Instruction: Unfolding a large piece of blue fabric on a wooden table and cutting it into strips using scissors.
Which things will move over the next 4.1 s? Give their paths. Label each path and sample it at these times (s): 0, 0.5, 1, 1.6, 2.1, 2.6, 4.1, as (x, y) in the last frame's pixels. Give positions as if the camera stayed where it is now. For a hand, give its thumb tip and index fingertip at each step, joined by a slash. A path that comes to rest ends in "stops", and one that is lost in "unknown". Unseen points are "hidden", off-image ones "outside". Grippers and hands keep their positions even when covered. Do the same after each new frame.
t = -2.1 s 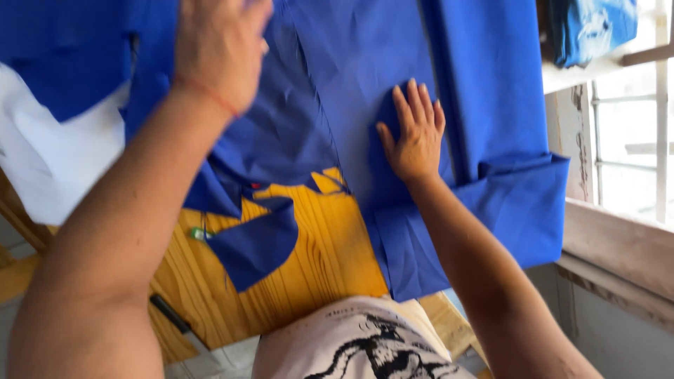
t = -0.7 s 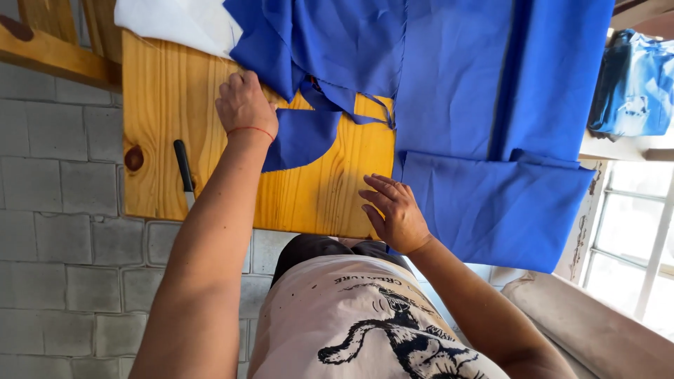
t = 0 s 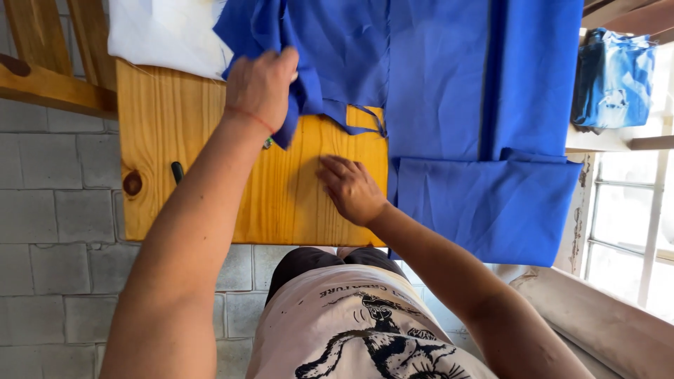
large blue fabric: (432, 95) (418, 79) (421, 70) (419, 52) (420, 55) (427, 51) (428, 45)
blue fabric scrap with thin strip: (295, 100) (314, 59) (314, 59) (317, 41) (317, 58) (332, 78) (313, 36)
left hand: (293, 70)/(284, 78) (242, 76)/(249, 72) (262, 82)/(262, 83) (259, 45)/(274, 27) (274, 60)/(278, 10) (300, 26)/outside (274, 29)/(283, 33)
right hand: (325, 188)/(319, 174) (305, 135)/(300, 104) (297, 154)/(296, 127) (328, 128)/(360, 97) (321, 141)/(336, 123) (359, 35)/(351, 34) (433, 52)/(469, 28)

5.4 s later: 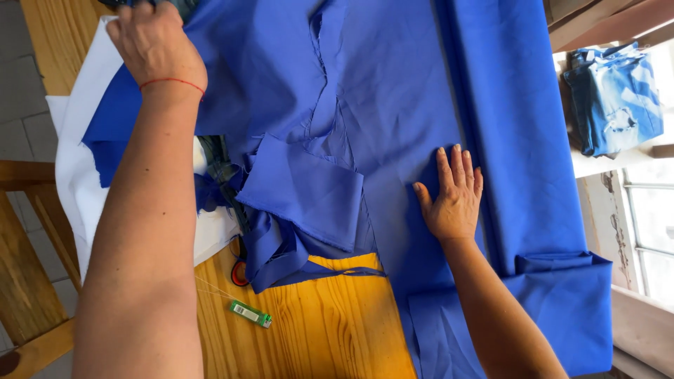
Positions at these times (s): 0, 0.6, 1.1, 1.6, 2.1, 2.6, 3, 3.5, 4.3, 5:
white cloth: (76, 168) (76, 168) (76, 168) (76, 168) (76, 168) (76, 168) (76, 168) (85, 168) (88, 173) (55, 102)
teal garment: (216, 163) (229, 52) (249, 55) (214, 53) (219, 49) (189, 61) (179, 69) stops
left hand: (155, 40)/(170, 28) (299, 78)/(267, 20) (221, 62)/(254, 25) (273, 83)/(289, 69) (257, 112)/(269, 108) (221, 114)/(245, 112) (206, 99)/(217, 84) (154, 175)/(95, 156) (160, 176)/(141, 134) (126, 101)/(120, 49)

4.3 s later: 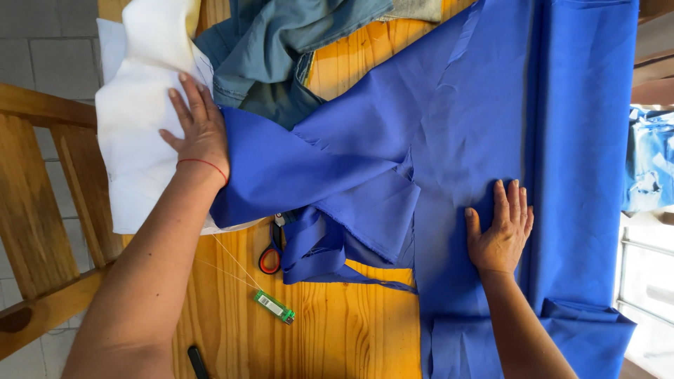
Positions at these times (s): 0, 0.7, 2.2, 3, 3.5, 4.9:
white cloth: (150, 121) (117, 36) hidden outside (144, 12) hidden
left hand: (208, 138)/(198, 88) (182, 49)/outside unknown

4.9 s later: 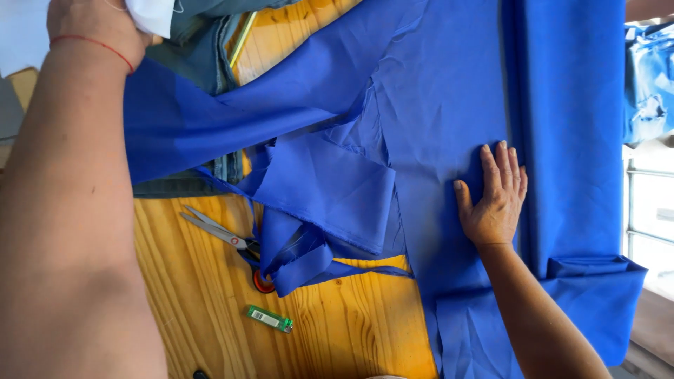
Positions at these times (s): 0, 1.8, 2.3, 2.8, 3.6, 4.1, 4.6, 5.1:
large blue fabric: (432, 147) hidden hidden (461, 232) stops
blue fabric scrap with thin strip: (295, 255) (295, 255) (295, 255) (295, 255) (295, 255) (295, 255) outside outside
scissors with black and red handles: (242, 245) (242, 245) (242, 245) (242, 245) (242, 245) (226, 288) outside outside
right hand: (454, 181)/(485, 148) (450, 183)/(482, 147) (450, 181)/(481, 146) (455, 182)/(484, 150) (396, 280)/(405, 249) outside/(379, 370) outside outside

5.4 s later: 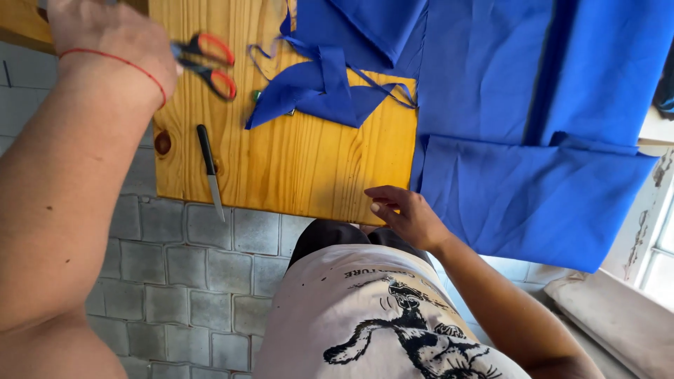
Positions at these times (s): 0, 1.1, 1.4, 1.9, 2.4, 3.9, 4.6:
blue fabric scrap with thin strip: (316, 92) (316, 92) (316, 92) (312, 52) (305, 48) (296, 49) (293, 45)
scissors with black and red handles: (181, 55) (402, 190) (424, 188) (419, 157) (420, 144) (424, 134) (423, 124)
left hand: (164, 60)/(148, 60) (395, 150)/(409, 116) (388, 104)/(401, 75) (397, 107)/(393, 105) (398, 117)/(392, 116) (396, 118)/(389, 115) (392, 118)/(388, 115)
right hand: (373, 205)/(368, 193) (391, 221)/(390, 210) (423, 207)/(413, 214) (413, 172)/(405, 187) (413, 159)/(408, 172) (417, 150)/(412, 165) (417, 139)/(412, 154)

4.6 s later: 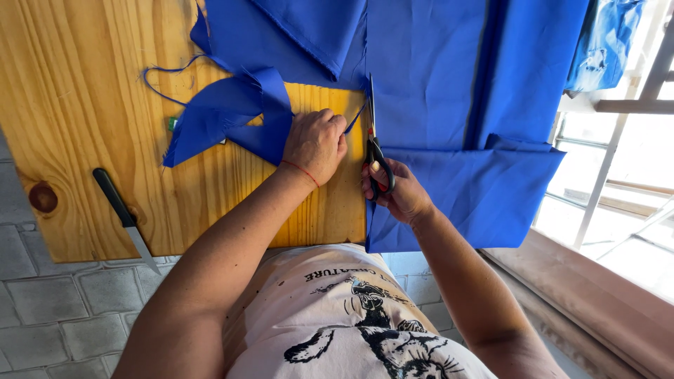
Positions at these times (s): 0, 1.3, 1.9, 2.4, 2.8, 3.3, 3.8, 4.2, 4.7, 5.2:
scissors with black and red handles: (373, 141) (373, 118) (373, 111) (373, 106) (372, 101) (373, 92) (372, 79) (373, 70) (374, 56) (375, 40)
right hand: (370, 161)/(365, 173) (368, 138)/(360, 153) (369, 132)/(362, 147) (368, 126)/(361, 140) (368, 121)/(361, 137) (369, 111)/(362, 129) (369, 99)/(361, 117) (370, 89)/(362, 108) (371, 76)/(361, 96) (373, 59)/(361, 82)

